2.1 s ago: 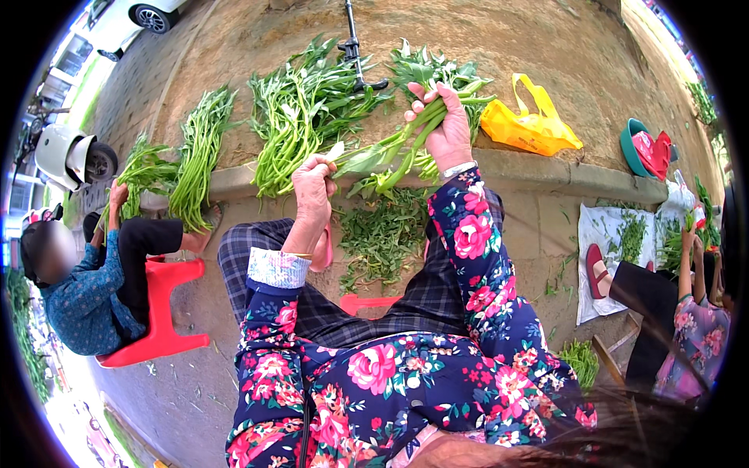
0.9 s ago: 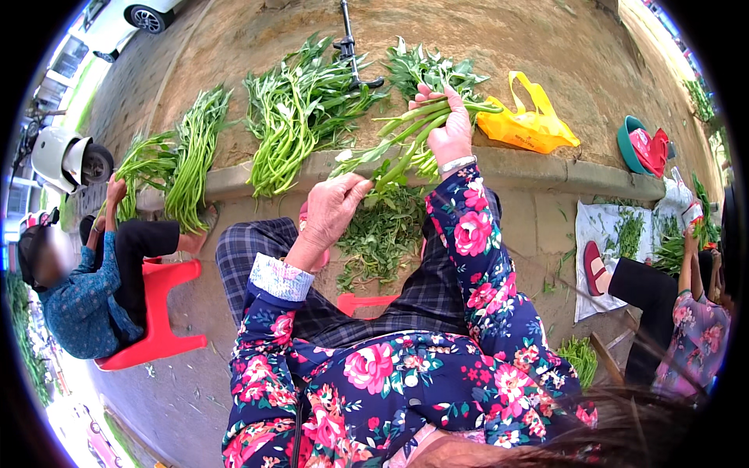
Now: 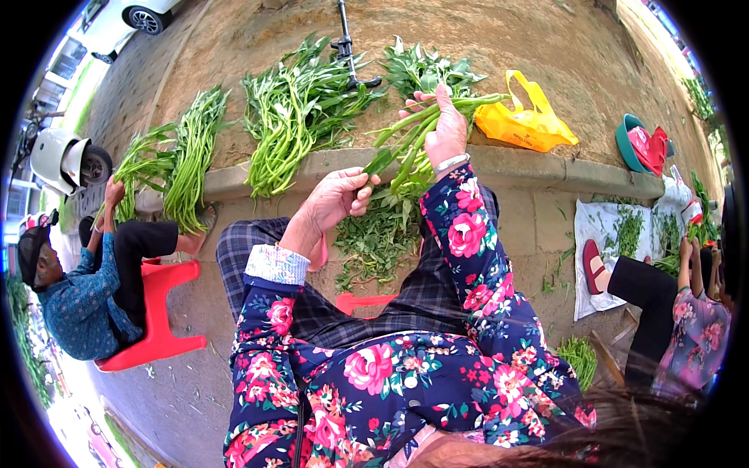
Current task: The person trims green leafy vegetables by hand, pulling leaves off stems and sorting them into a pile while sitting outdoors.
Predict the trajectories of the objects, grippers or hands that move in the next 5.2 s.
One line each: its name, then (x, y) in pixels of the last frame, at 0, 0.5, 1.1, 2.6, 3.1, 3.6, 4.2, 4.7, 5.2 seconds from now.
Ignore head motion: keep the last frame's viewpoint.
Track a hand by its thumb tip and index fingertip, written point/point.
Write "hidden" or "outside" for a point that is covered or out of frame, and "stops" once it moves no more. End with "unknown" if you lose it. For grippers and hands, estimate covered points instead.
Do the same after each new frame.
left hand: (365, 174)/(376, 181) (365, 184)/(373, 183) (369, 180)/(381, 180) (364, 177)/(374, 182) (367, 201)/(374, 200) (376, 171)/(375, 167) (382, 178)/(380, 173) (380, 179)/(380, 175) (374, 175)/(374, 173)
right hand: (445, 85)/(428, 95) (440, 85)/(424, 97) (437, 84)/(418, 97) stops

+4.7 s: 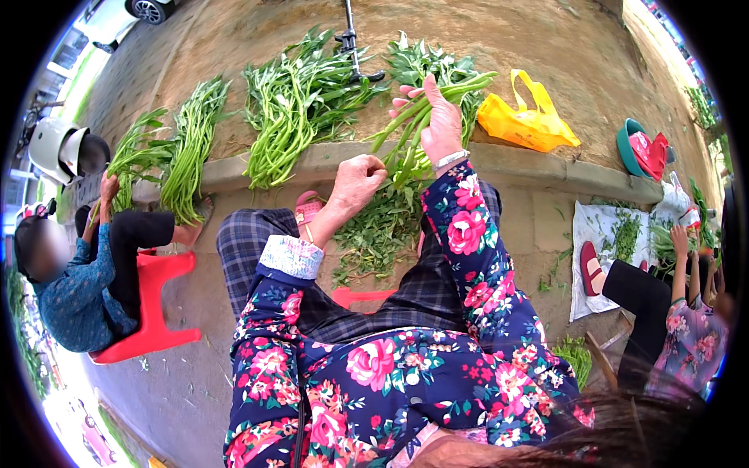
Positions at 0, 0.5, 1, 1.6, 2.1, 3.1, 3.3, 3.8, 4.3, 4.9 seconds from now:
bunch of water spinach stems: (417, 121) (418, 123) (429, 118) (426, 118) (410, 121) (429, 118) (420, 94) (443, 110) (449, 108) (438, 105)
left hand: (382, 173)/(382, 169) (376, 169)/(376, 167) (376, 191)/(384, 193) (382, 156)/(381, 149) (368, 152)/(371, 152) (346, 128)/(351, 130) (339, 124)/(345, 127) (350, 127)/(358, 125) (405, 187)/(415, 180) (577, 406)/(623, 345)
right hand: (433, 77)/(416, 93) (438, 78)/(419, 93) (457, 76)/(435, 88) (450, 82)/(429, 93) (445, 84)/(423, 95) (457, 77)/(436, 88) (449, 61)/(423, 73) (480, 79)/(456, 86) (495, 75)/(471, 79) (480, 71)/(454, 76)

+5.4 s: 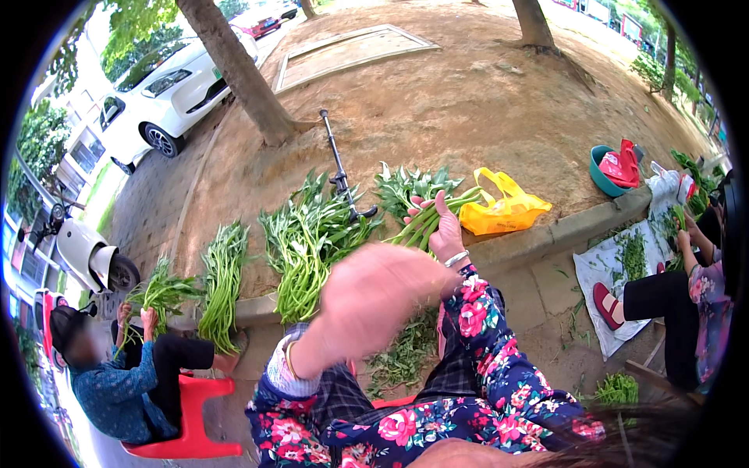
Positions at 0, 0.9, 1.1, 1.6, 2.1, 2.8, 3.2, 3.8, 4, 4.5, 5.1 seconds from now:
bunch of water spinach stems: (423, 225) (405, 236) (405, 235) (404, 233) (405, 233) (413, 227) (410, 229) (409, 229) (405, 231) stops
left hand: (419, 296)/(441, 278) (381, 261)/(382, 258) (380, 263)/(382, 262) (380, 263)/(380, 262) (371, 255)/(373, 259) (362, 281)/(374, 281) (382, 264)/(377, 262) (386, 270)/(386, 273) (381, 271)/(375, 272) (383, 270)/(382, 259) (382, 272)/(383, 269)
right hand: (445, 192)/(428, 204) (427, 196)/(411, 210) (426, 196)/(410, 210) (422, 198)/(407, 212) (423, 198)/(407, 211) (435, 192)/(417, 204) (431, 194)/(414, 206) (431, 195)/(412, 207) (427, 195)/(407, 209) (428, 194)/(411, 207) (422, 197)/(405, 212)

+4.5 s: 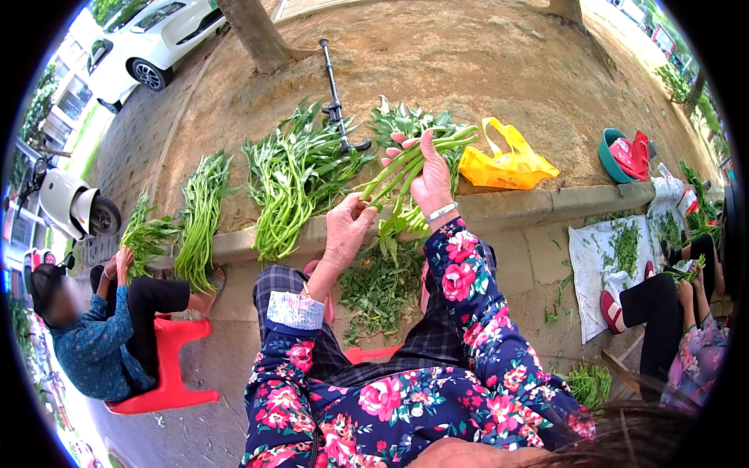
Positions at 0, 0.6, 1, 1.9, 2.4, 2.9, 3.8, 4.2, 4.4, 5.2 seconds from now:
bunch of water spinach stems: (404, 170) (400, 173) (397, 174) (399, 175) (397, 175) (403, 172) (385, 190) (391, 192) (389, 192) (397, 191)
left hand: (372, 211)/(372, 198) (371, 213)/(372, 210) (357, 206)/(361, 208) (379, 211)/(380, 211) (369, 204)/(371, 205) (346, 223)/(357, 222) (344, 196)/(348, 189) (379, 235)/(383, 227) (387, 237)/(389, 232) (355, 236)/(366, 230)
right hand: (434, 132)/(411, 144) (426, 134)/(404, 148) (426, 135)/(402, 148) (424, 135)/(402, 148) (424, 136)/(400, 149) (440, 133)/(413, 144) (386, 152)/(372, 178) (389, 148)/(374, 175) (384, 152)/(371, 178) (384, 157)/(377, 178)

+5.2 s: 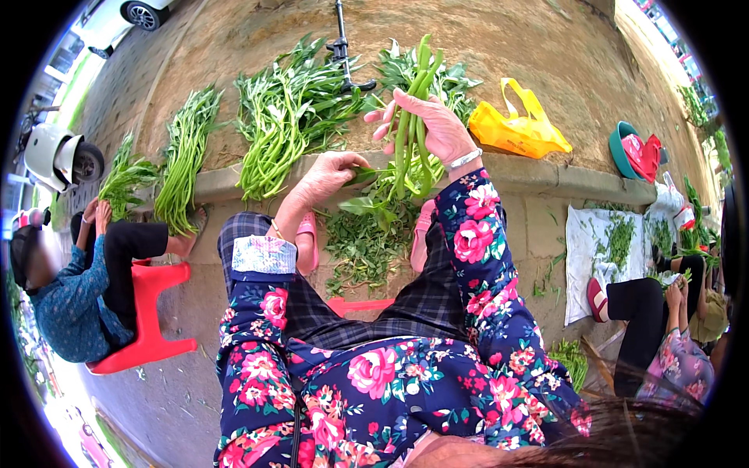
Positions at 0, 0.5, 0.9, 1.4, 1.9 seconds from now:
left hand: (353, 177)/(366, 171) (348, 192)/(365, 167) (346, 198)/(364, 172) (349, 111)/(353, 99) (362, 130)/(363, 117)
right hand: (402, 89)/(391, 112) (420, 82)/(405, 108) (425, 80)/(409, 107) (391, 99)/(386, 121) (395, 97)/(383, 116)

